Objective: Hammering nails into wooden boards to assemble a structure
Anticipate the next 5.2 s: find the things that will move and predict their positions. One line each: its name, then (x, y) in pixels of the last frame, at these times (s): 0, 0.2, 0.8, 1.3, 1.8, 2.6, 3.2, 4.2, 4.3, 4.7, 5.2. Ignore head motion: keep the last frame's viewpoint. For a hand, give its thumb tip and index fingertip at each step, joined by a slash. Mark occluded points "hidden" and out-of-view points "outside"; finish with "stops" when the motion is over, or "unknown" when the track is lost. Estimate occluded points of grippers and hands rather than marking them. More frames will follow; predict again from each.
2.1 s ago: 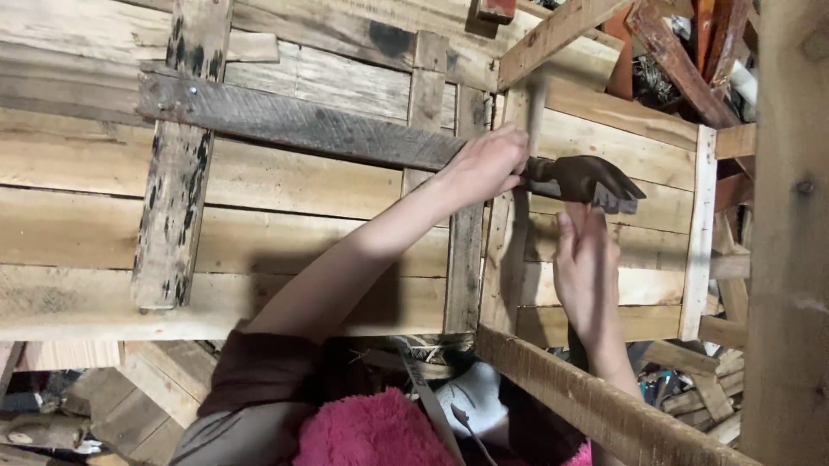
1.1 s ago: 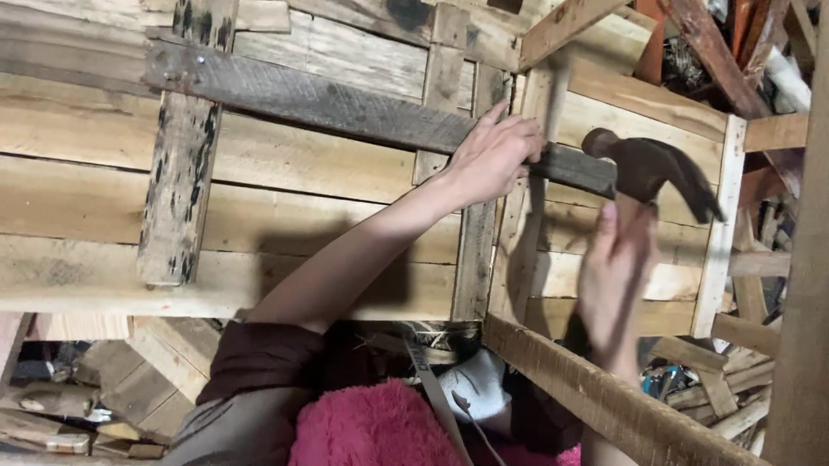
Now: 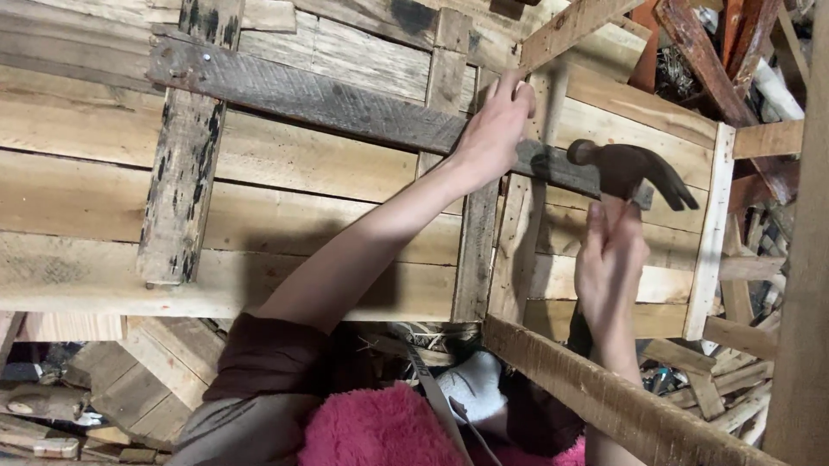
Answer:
claw hammer: (617, 205) (608, 206) (606, 202) (611, 206) (673, 203) (691, 207) (704, 220) (608, 199) (662, 195) (667, 194) (680, 224)
left hand: (487, 138)/(524, 116) (521, 137)/(504, 53) (520, 96)/(497, 39) (518, 99)/(499, 44) (517, 99)/(506, 40) (515, 97)/(504, 36) (518, 92)/(503, 34) (516, 94)/(504, 36) (518, 93)/(503, 35) (521, 96)/(511, 33) (519, 96)/(512, 32)
right hand: (596, 206)/(592, 225) (591, 210)/(591, 210) (594, 206)/(593, 190) (595, 211)/(590, 222) (651, 208)/(636, 233) (664, 204)/(646, 232) (681, 215)/(654, 242) (599, 216)/(584, 224) (644, 214)/(621, 220) (650, 202)/(624, 224) (642, 220)/(623, 250)

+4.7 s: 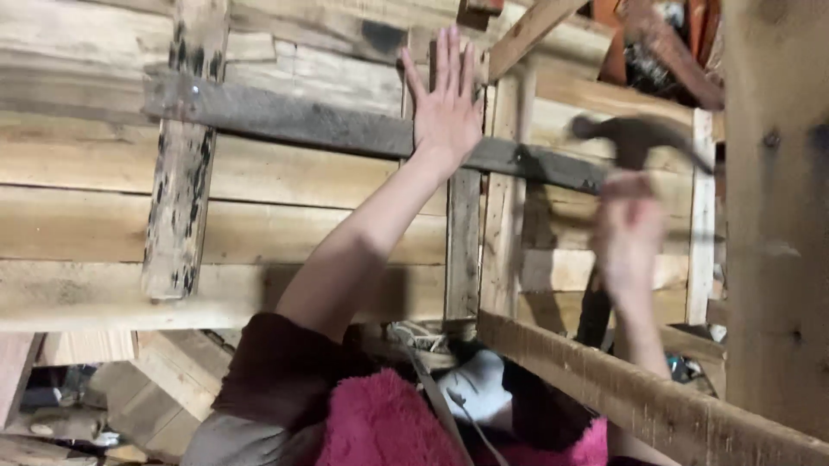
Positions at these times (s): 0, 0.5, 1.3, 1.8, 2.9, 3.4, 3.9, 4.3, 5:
claw hammer: (627, 179) (646, 206) (606, 200) (580, 202) (665, 198) (557, 199) (574, 209) (554, 195) (582, 168)
left hand: (487, 106)/(469, 51) (484, 106)/(469, 50) (478, 106)/(471, 51) (480, 106)/(477, 47) (472, 102)/(475, 43) (473, 104)/(475, 46) (471, 103)/(469, 46) (456, 101)/(461, 36) (436, 100)/(428, 28)
right hand: (612, 188)/(593, 212) (610, 206)/(597, 237) (584, 201)/(587, 187) (578, 209)/(573, 216) (629, 195)/(607, 220) (576, 209)/(557, 243) (570, 220)/(551, 216) (548, 195)/(549, 195) (562, 173)/(557, 176)

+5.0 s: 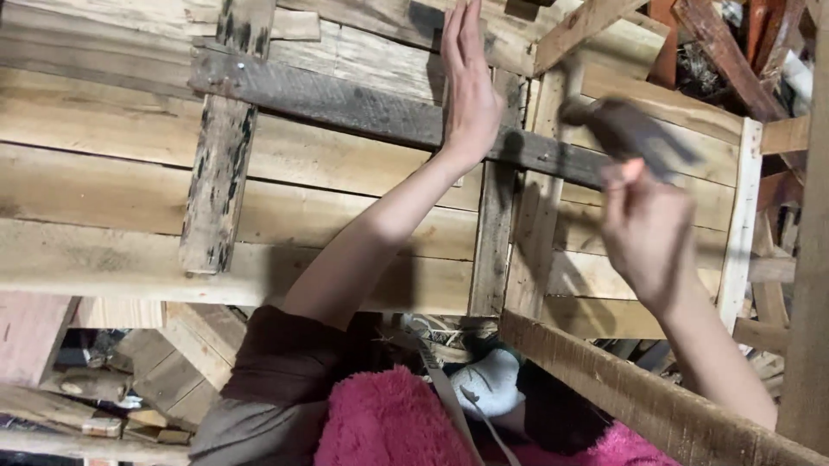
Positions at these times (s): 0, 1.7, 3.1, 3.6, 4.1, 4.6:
claw hammer: (628, 166) (592, 176) (651, 184) (673, 200) (581, 209) (579, 190)
left hand: (475, 81)/(476, 2) (464, 89)/(500, 9) (469, 87)/(502, 18) (469, 92)/(510, 25) (474, 89)/(516, 25) (477, 98)/(519, 30)
right hand: (606, 169)/(600, 172) (586, 183)/(597, 192) (630, 186)/(624, 175) (645, 193)/(643, 181) (580, 219)/(571, 198) (569, 204)/(577, 209)

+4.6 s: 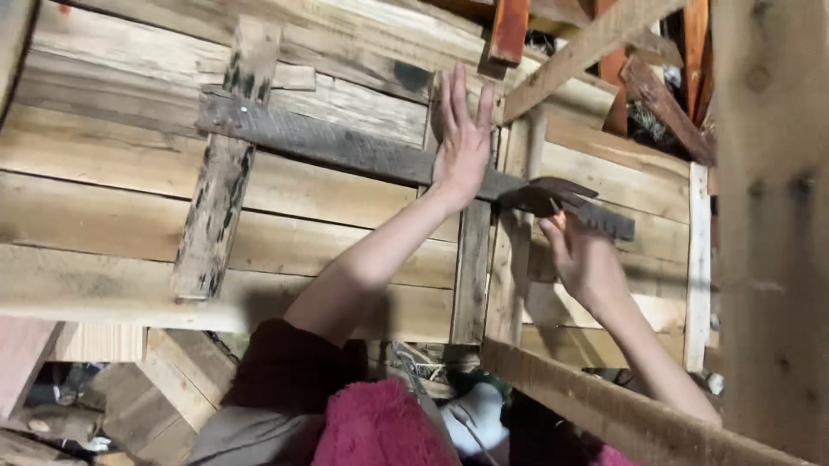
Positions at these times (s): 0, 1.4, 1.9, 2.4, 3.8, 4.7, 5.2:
claw hammer: (554, 210) (598, 247) (597, 241) (606, 337) (518, 416) stops
wooden plank structure with legs: (474, 228) (474, 228) (474, 228) (474, 228) (454, 272) (716, 406) outside
left hand: (461, 135)/(493, 77) (456, 134)/(498, 83) (457, 132)/(497, 80) (465, 134)/(485, 126) (391, 213)/(383, 201) (506, 361)/(503, 356) (565, 334)/(555, 311)
right hand: (548, 225)/(556, 229) (583, 240)/(574, 236) (600, 233)/(584, 220) (614, 347)/(599, 331) (554, 357)/(544, 346) (610, 361)/(609, 372) (751, 420)/(757, 427)

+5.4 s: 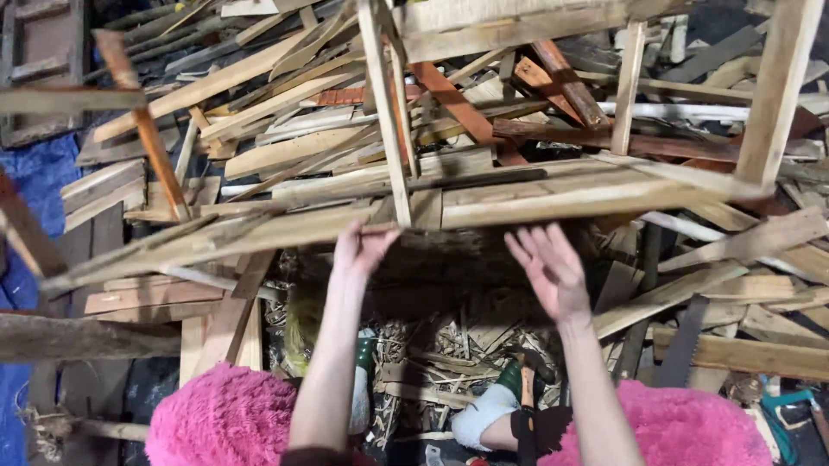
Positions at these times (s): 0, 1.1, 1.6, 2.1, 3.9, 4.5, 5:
claw hammer: (527, 409) (527, 409) (527, 409) (527, 409) (527, 409) (508, 383) (522, 377)
wooden plank structure with legs: (408, 188) (347, 263) (358, 258) (354, 240) (389, 212) (370, 197) (370, 197)
left hand: (364, 215)/(374, 211) (338, 292)/(343, 285) (310, 300)/(315, 293) (287, 304)/(285, 296) (323, 291)/(338, 291) (472, 325)/(468, 325) (387, 272)/(380, 276)
right hand: (544, 250)/(552, 233) (599, 293)/(596, 286) (611, 310)/(613, 301) (587, 301)/(586, 276) (547, 266)/(550, 273) (522, 322)/(532, 338) (524, 334)/(544, 330)

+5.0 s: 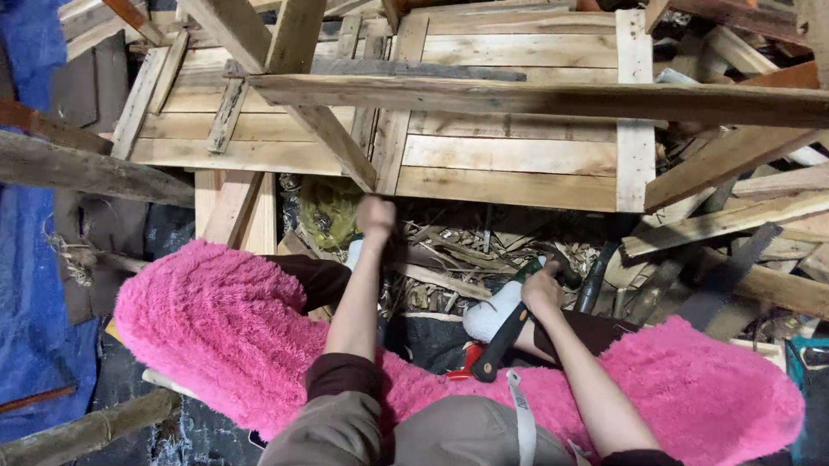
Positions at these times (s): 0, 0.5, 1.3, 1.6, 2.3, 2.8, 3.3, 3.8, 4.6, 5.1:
claw hammer: (521, 315) (523, 329) (519, 329) (523, 325) (524, 322) (510, 309) (593, 321) (571, 336) (542, 195) (534, 212)
left hand: (390, 205)/(383, 208) (340, 230)/(336, 233) (333, 213)/(329, 216) (327, 216)/(323, 219) (344, 224)/(338, 230) (496, 227)/(498, 220) (437, 123)/(442, 131) (418, 101)/(424, 110) (494, 71)/(486, 66) (492, 63)/(489, 55)
right hand: (527, 276)/(549, 274) (540, 293)/(552, 277) (542, 270)/(547, 285) (549, 265)/(540, 295) (532, 287)/(544, 283) (515, 276)/(538, 266) (579, 273)/(594, 279) (550, 275)/(538, 263) (533, 129)/(537, 126) (542, 155)/(526, 166)

